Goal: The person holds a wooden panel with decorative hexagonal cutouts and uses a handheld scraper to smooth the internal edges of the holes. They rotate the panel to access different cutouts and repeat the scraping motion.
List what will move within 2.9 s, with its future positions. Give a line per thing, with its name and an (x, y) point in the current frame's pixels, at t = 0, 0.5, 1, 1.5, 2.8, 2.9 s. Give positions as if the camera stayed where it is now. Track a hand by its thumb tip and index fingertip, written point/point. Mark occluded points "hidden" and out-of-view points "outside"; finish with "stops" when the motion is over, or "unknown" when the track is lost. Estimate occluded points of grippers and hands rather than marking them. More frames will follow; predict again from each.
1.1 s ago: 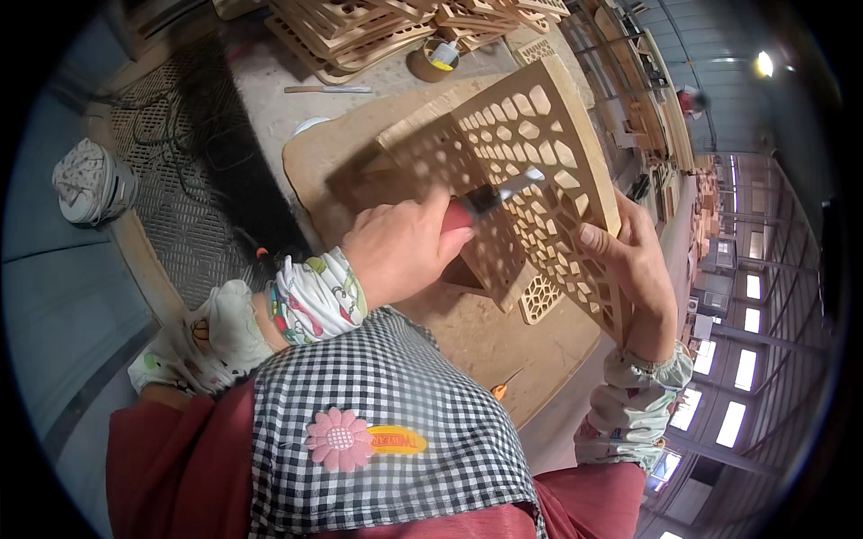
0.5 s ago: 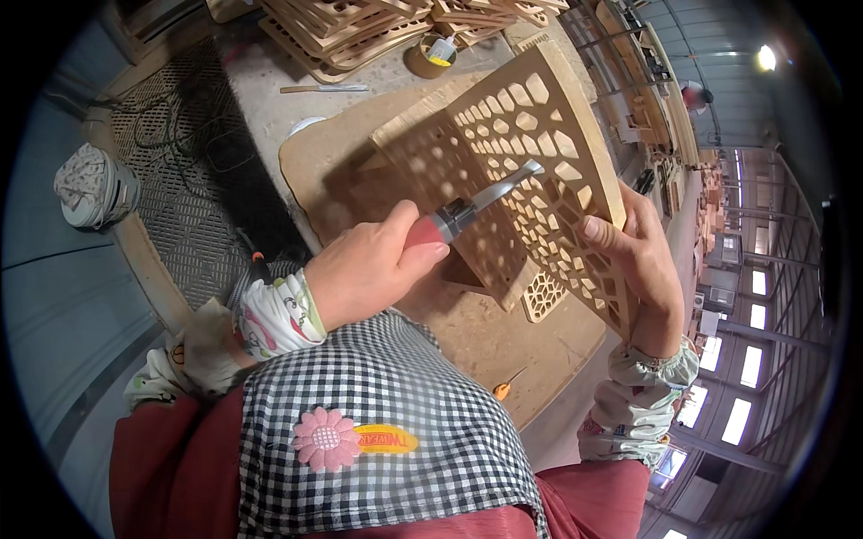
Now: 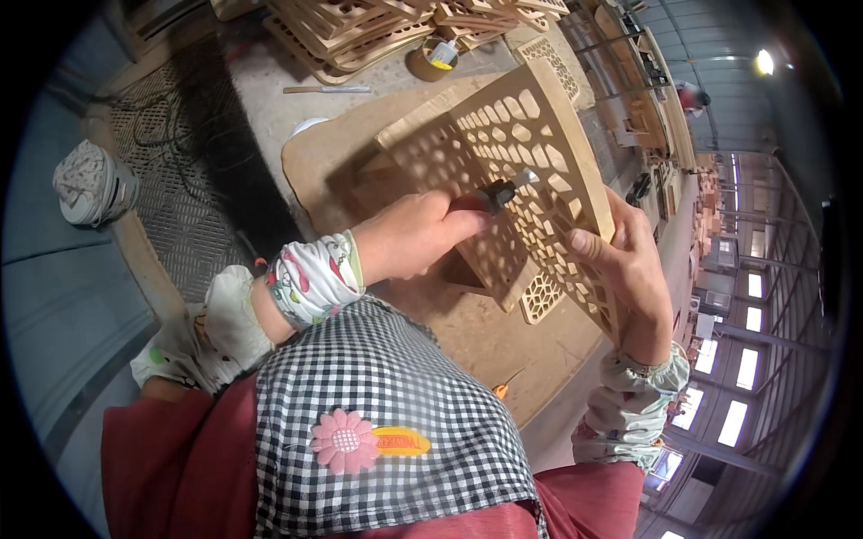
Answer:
wooden panel with hexagonal cutouts: (550, 189) (547, 178) (544, 172) (542, 170) (564, 170) (565, 171)
red-handled scraper: (494, 197) (459, 233) (477, 213) (481, 205) (363, 211) (360, 211)
left hand: (480, 221)/(441, 239) (427, 265)/(413, 270) (448, 233)/(431, 250) (460, 229)/(437, 241) (344, 238)/(328, 217) (341, 237)/(326, 212)
right hand: (563, 236)/(558, 195) (559, 216)/(556, 182) (546, 224)/(555, 201) (551, 216)/(555, 189) (605, 210)/(616, 220) (609, 209)/(619, 223)

